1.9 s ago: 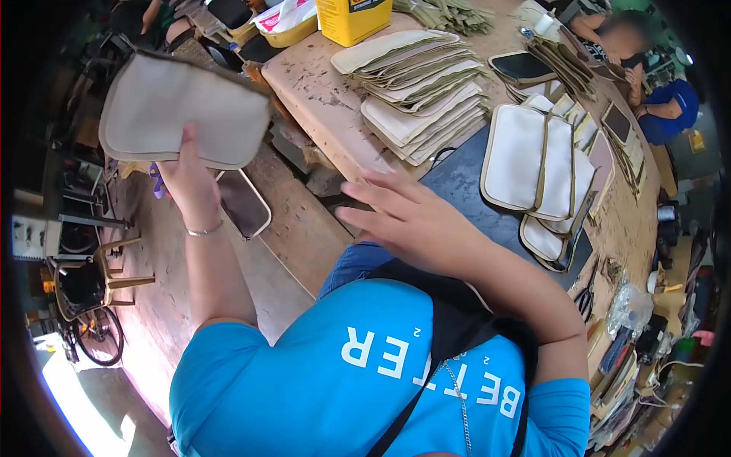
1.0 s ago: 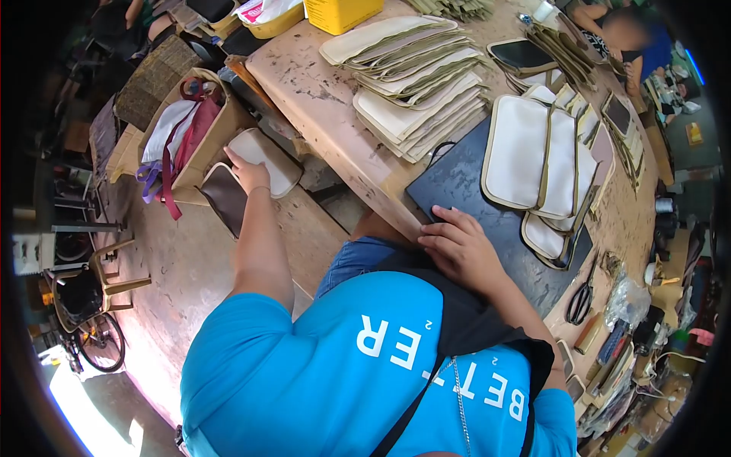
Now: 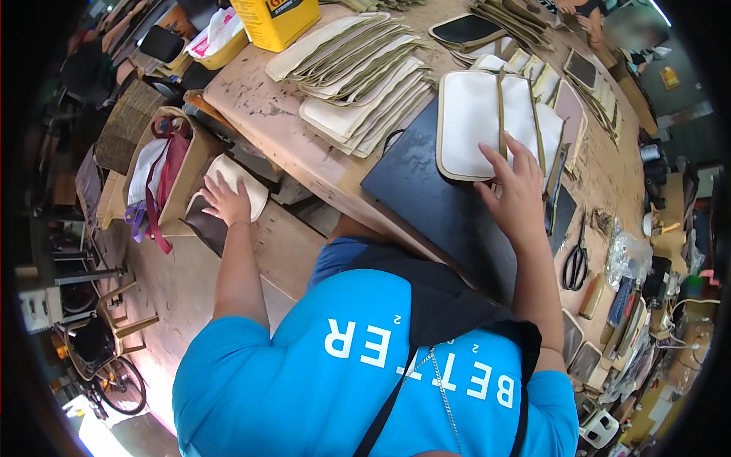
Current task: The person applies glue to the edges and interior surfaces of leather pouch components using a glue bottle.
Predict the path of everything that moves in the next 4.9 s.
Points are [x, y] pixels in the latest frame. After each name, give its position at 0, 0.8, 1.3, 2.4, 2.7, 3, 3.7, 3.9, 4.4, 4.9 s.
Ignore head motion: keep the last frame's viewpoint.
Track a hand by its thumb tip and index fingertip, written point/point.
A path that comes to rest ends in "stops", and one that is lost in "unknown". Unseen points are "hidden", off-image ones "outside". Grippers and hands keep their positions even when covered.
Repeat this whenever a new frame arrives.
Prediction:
cream and brown zippered pouch: [471, 126] [492, 284] [502, 287] [556, 238] [545, 244] [533, 242] [543, 257] [537, 258] [536, 262] [553, 239]
glue squeeze bottle: [592, 296] [592, 296] [592, 296] [650, 322] [633, 303] [632, 289] [643, 287] [633, 286] [625, 288] [609, 294]
left hand: [239, 178]/[216, 171] [513, 275]/[524, 264] [498, 285]/[508, 273] [553, 317]/[572, 268] [543, 324]/[564, 278] [534, 324]/[552, 282] [564, 327]/[582, 263] [561, 320]/[577, 257] [570, 320]/[587, 254] [582, 301]/[591, 239]
right hand: [494, 178]/[488, 150] [532, 307]/[539, 309] [547, 320]/[555, 321] [662, 358]/[676, 319] [661, 340]/[678, 279] [658, 312]/[676, 269] [664, 333]/[683, 284] [651, 319]/[676, 284] [640, 312]/[666, 284] [623, 315]/[652, 288]

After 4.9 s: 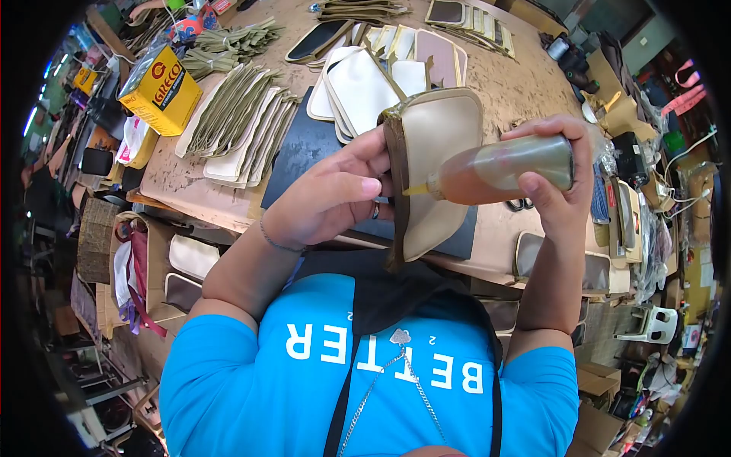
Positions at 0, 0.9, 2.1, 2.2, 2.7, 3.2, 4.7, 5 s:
cream and brown zippered pouch: [433, 163] [416, 138] [385, 110] [398, 124] [408, 131] [404, 155] stops
glue squeeze bottle: [499, 171] [481, 198] [497, 210] [513, 187] [495, 122] [551, 138] [535, 144] [534, 157]
left hand: [380, 182]/[420, 130] [343, 128]/[394, 89] [281, 96]/[347, 59] [300, 98]/[363, 71] [368, 166]/[390, 154] [368, 165]/[367, 158] [359, 177]/[362, 167] [365, 179]/[365, 160]
right hand: [517, 177]/[542, 126] [487, 205]/[510, 154] [515, 207]/[522, 162] [545, 174]/[531, 139] [525, 123]/[491, 112] [581, 149]/[570, 131] [552, 137]/[567, 103] [553, 157]/[565, 115]

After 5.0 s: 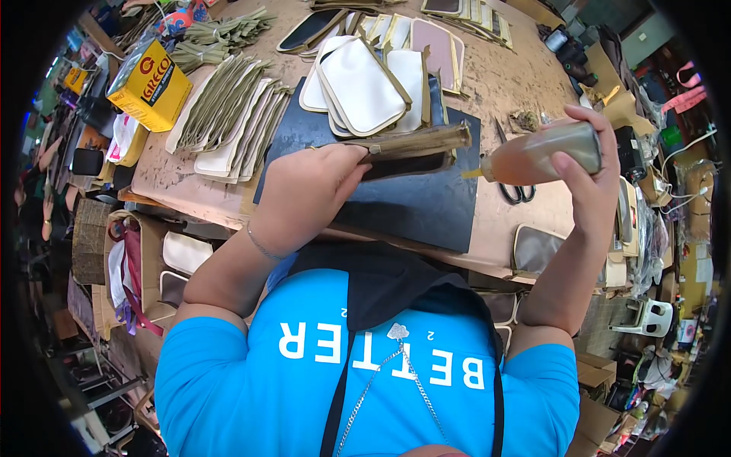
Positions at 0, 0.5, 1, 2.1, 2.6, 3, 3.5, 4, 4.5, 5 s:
cream and brown zippered pouch: [402, 152] [421, 148] [422, 149] [426, 181] [419, 156] [415, 148] [400, 143] [349, 84] [292, 103] [284, 105]
glue squeeze bottle: [540, 154] [556, 125] [550, 126] [506, 157] [483, 176] [469, 193] [453, 216] [581, 166] [514, 162] [505, 159]
left hand: [361, 174]/[360, 154] [408, 216]/[404, 170] [409, 219]/[401, 172] [396, 214]/[421, 162] [358, 207]/[404, 152] [353, 187]/[391, 139] [349, 164]/[380, 129] [338, 173]/[338, 129] [317, 157]/[309, 148] [314, 151]/[306, 146]
right hand: [558, 153]/[571, 110] [579, 131]/[604, 115] [570, 127]/[596, 111] [523, 157]/[548, 128] [498, 176]/[522, 141] [480, 197]/[503, 154] [458, 230]/[481, 181] [632, 192]/[625, 142] [548, 155]/[551, 128] [532, 151]/[540, 129]

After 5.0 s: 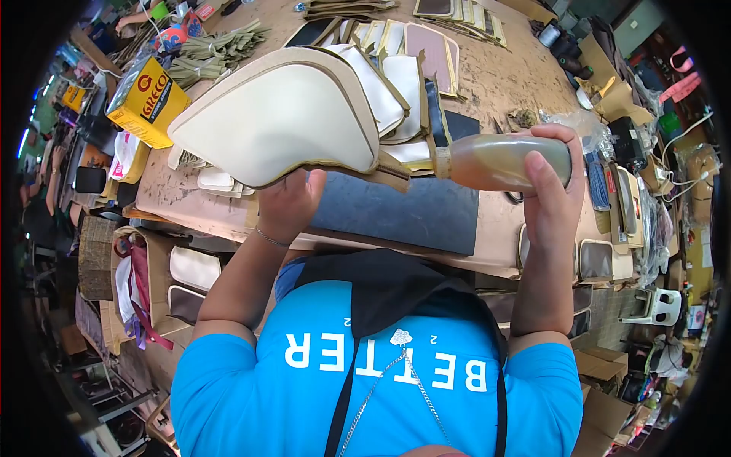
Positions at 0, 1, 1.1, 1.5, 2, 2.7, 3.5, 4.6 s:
cream and brown zippered pouch: [283, 119] [281, 108] [282, 109] [273, 107] [258, 158] [278, 81] [136, 268] [215, 332]
glue squeeze bottle: [504, 162] [514, 173] [507, 174] [492, 194] [509, 201] [550, 156] [531, 159] [544, 183]
left hand: [316, 162]/[307, 159] [313, 159]/[306, 152] [314, 161]/[307, 154] [312, 159]/[302, 148] [319, 159]/[308, 155] [337, 175]/[299, 120] [162, 280]/[153, 256] [245, 332]/[257, 338]
right hand: [530, 153]/[537, 129] [541, 180]/[562, 143] [534, 180]/[555, 144] [511, 205]/[540, 156] [545, 218]/[562, 166] [558, 166]/[568, 172] [516, 147]/[523, 146] [344, 183]/[330, 173]

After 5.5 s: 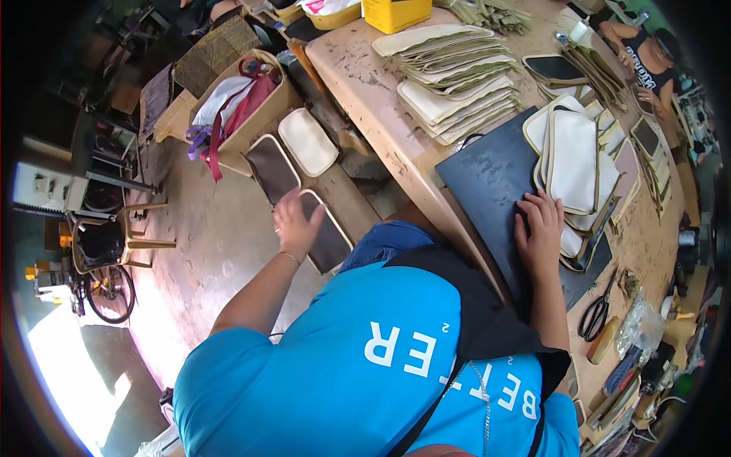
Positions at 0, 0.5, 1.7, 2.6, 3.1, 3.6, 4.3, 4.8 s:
glue squeeze bottle: [604, 339] [604, 339] [604, 339] [604, 339] [608, 335] [604, 334] [654, 351] [645, 320]
beige leather pouch piece with olive trim: [423, 38] [423, 38] [457, 17] [546, 240] [592, 205] [625, 219] [607, 261] [605, 262]
left hand: [322, 210]/[298, 190] [473, 203]/[495, 179] [457, 42]/[452, 36] [543, 202]/[558, 193] [581, 203]/[585, 195] [614, 209]/[629, 185] [584, 280]/[607, 247] [583, 278]/[606, 247]
right hand: [523, 217]/[524, 204] [523, 219]/[526, 208] [523, 219]/[530, 206] [544, 277]/[553, 268] [596, 338]/[617, 334] [595, 345]/[603, 344] [655, 383]/[680, 370] [653, 350]/[675, 335]

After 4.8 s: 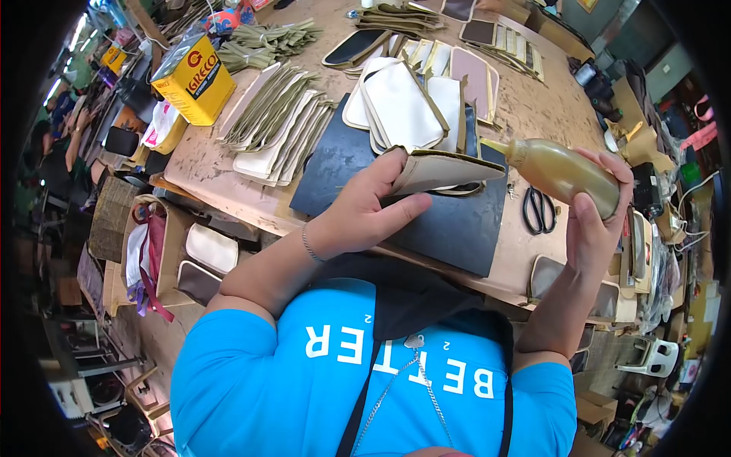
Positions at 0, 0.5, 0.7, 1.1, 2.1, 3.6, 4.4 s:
glue squeeze bottle: [562, 175] [562, 173] [563, 198] [562, 184] [541, 198] [541, 191] [532, 182]
beige leather pouch piece with olive trim: [443, 171] [443, 174] [440, 178] [449, 190] [437, 190] [438, 186] [442, 198]
left hand: [424, 205]/[434, 159] [428, 208]/[425, 185] [435, 209]/[431, 185] [435, 225]/[424, 203] [428, 222]/[438, 186] [433, 220]/[428, 195] [428, 214]/[440, 165]
right hand: [581, 196]/[603, 158] [577, 224]/[606, 152] [562, 243]/[618, 163] [575, 216]/[619, 156] [545, 224]/[595, 172] [548, 217]/[595, 173] [524, 210]/[587, 174]

